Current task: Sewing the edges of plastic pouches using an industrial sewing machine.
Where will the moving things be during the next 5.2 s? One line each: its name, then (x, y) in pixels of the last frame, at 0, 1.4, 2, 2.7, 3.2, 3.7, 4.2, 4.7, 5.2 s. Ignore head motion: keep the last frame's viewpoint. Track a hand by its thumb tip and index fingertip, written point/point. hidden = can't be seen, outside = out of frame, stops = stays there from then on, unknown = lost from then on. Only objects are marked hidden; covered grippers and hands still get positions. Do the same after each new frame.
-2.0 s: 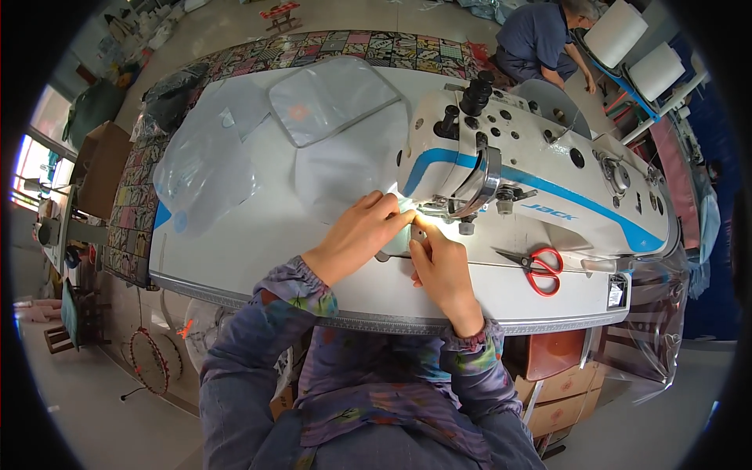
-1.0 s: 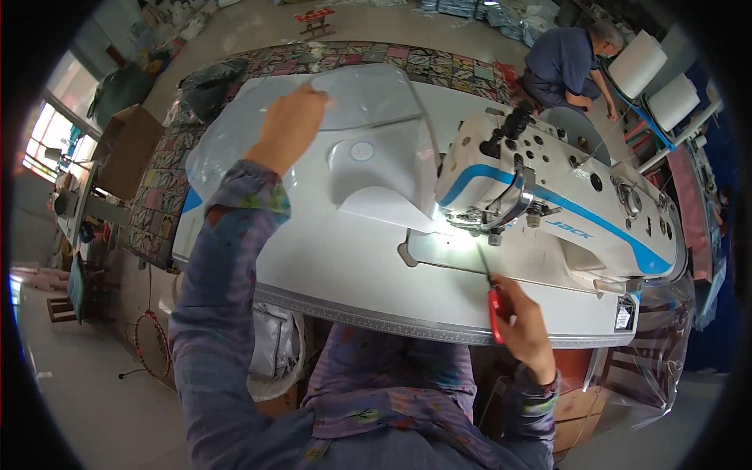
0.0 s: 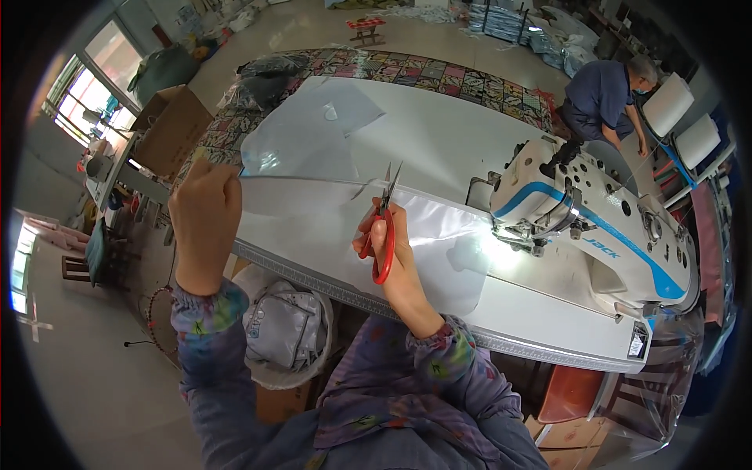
red-handled scissors: (384, 221) (582, 301) stops
translucent pouch with round valve: (434, 249) (441, 238) (447, 203) (449, 228) (454, 203) (440, 197) (446, 220) (451, 185) (467, 170)
translucent pouch with blue print: (305, 139) (305, 139) (305, 139) (305, 139) (305, 139) (305, 139) (305, 139) (311, 141) (434, 264)
left hand: (227, 175)/(232, 174) (426, 282)/(438, 253) (435, 247)/(451, 239) (449, 280)/(463, 256) (448, 266)/(465, 261) (443, 256)/(469, 242) (452, 270)/(466, 256) (332, 165)/(326, 158) (445, 314)/(438, 312)
right hand: (373, 218)/(371, 203) (489, 280)/(481, 254) (486, 277)/(480, 251) (489, 277)/(484, 250) (492, 278)/(484, 251) (489, 278)/(482, 248) (490, 294)/(481, 275) (495, 269)/(485, 243) (466, 268)/(472, 242)

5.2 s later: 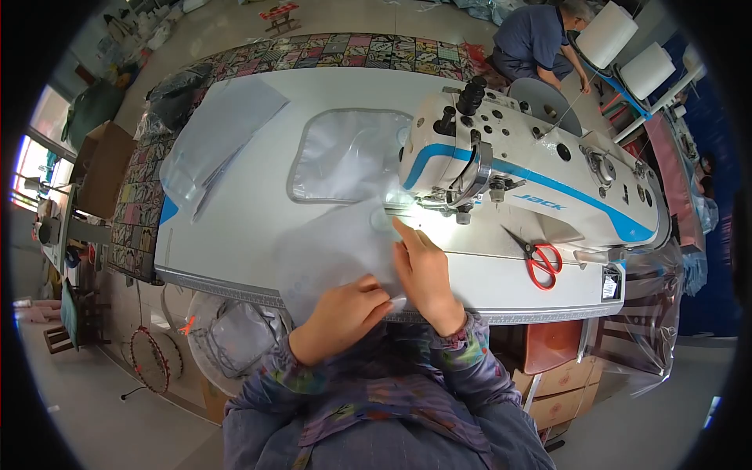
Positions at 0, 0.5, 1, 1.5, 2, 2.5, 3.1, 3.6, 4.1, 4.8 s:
red-handled scissors: (533, 257) (533, 257) (533, 257) (533, 257) (533, 257) (533, 257) (532, 255) (388, 288) (298, 258) (525, 260)
translucent pouch with round valve: (350, 156) (350, 156) (350, 156) (350, 156) (350, 156) (350, 156) (338, 101) (201, 177) (205, 227) hidden
translucent pouch with blue print: (341, 261) (353, 262) (353, 250) (353, 217) (353, 185) (352, 172) (356, 172) (335, 222) (355, 245) (355, 245)
left hand: (384, 300)/(376, 299) (408, 246)/(416, 214) (409, 235)/(414, 211) (396, 280)/(403, 263) (383, 244)/(402, 238) (389, 221)/(408, 208) (312, 142)/(316, 130) (135, 189)/(141, 168) (163, 279)/(166, 262) (191, 297)/(185, 288)
right hand: (397, 246)/(397, 218) (419, 260)/(422, 233) (415, 264)/(417, 236) (414, 256)/(416, 233) (416, 237)/(416, 218) (413, 235)/(413, 215) (544, 265)/(549, 243) (408, 313)/(388, 274) (296, 259)/(291, 242) (531, 273)/(531, 255)

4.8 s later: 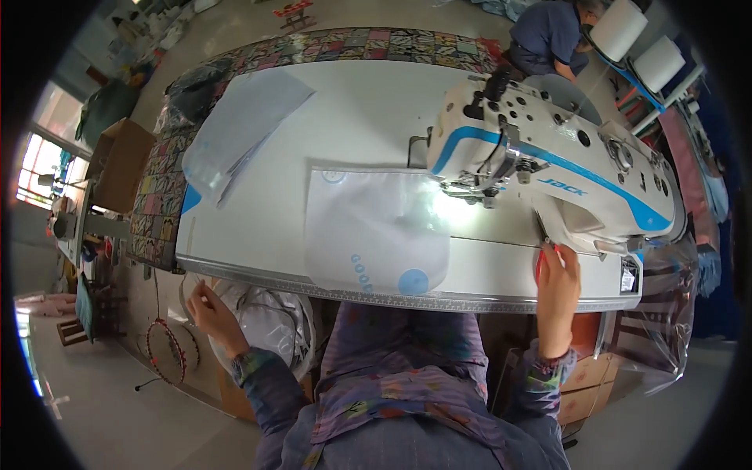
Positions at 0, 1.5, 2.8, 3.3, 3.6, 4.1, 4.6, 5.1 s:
translucent pouch with blue print: (377, 231) (360, 185) (363, 172) (372, 182) (389, 159) (387, 128) stops
plain translucent pouch: (243, 129) (243, 129) (243, 129) (243, 129) (243, 129) (233, 147) (377, 262) (375, 249)
left hand: (209, 290)/(202, 281) (384, 228)/(388, 199) (398, 234)/(417, 211) (412, 240)/(421, 224) (330, 148)/(329, 136) (238, 171)/(234, 164) (415, 273)/(416, 258) (420, 229)/(433, 202)
right hand: (550, 260)/(549, 242) (447, 237)/(432, 206) (446, 236)/(432, 207) (447, 256)/(434, 239) (455, 238)/(438, 217) (457, 230)/(442, 208) (430, 238)/(434, 208) (434, 239)/(443, 212)

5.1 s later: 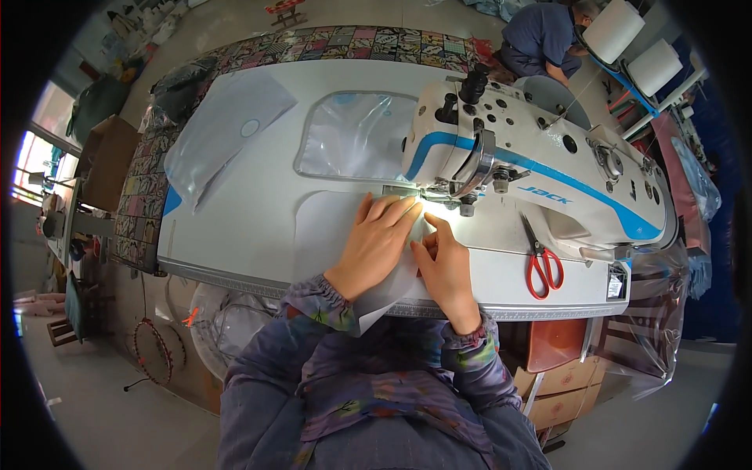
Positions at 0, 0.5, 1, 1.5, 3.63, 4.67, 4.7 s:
red-handled scissors: (539, 258) (539, 258) (539, 258) (539, 258) (320, 255) (536, 256) (536, 256)
plain translucent pouch: (355, 253) (352, 236) (353, 205) (359, 166) (346, 233) (352, 225) (353, 226)
left hand: (402, 233)/(417, 206) (401, 212)/(403, 206) (395, 262)/(412, 251) (385, 228)/(408, 219) (188, 265)/(189, 250) (345, 244)/(346, 217) (351, 251)/(350, 221)
right hand: (417, 244)/(426, 217) (415, 252)/(417, 232) (417, 245)/(419, 228) (417, 230)/(419, 211) (313, 257)/(309, 240) (428, 241)/(411, 216) (430, 242)/(413, 218)

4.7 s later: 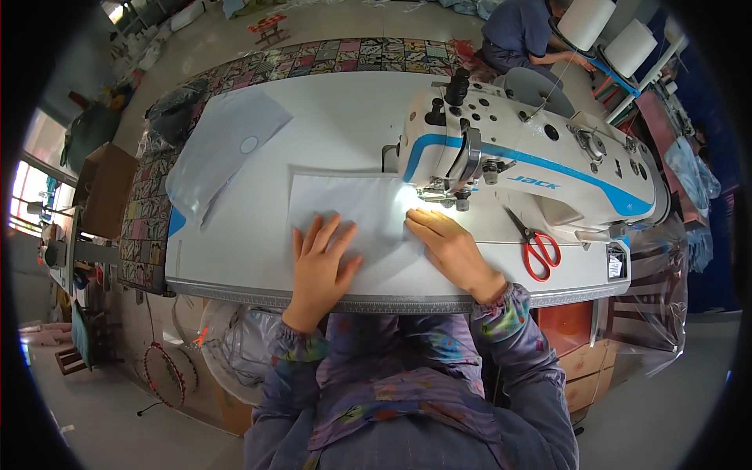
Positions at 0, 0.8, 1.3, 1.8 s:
plain translucent pouch: (356, 231) (350, 185) (348, 207) (365, 200)
left hand: (355, 257)/(353, 228) (366, 219)/(364, 190) (368, 255)/(362, 223) (383, 249)/(383, 222)

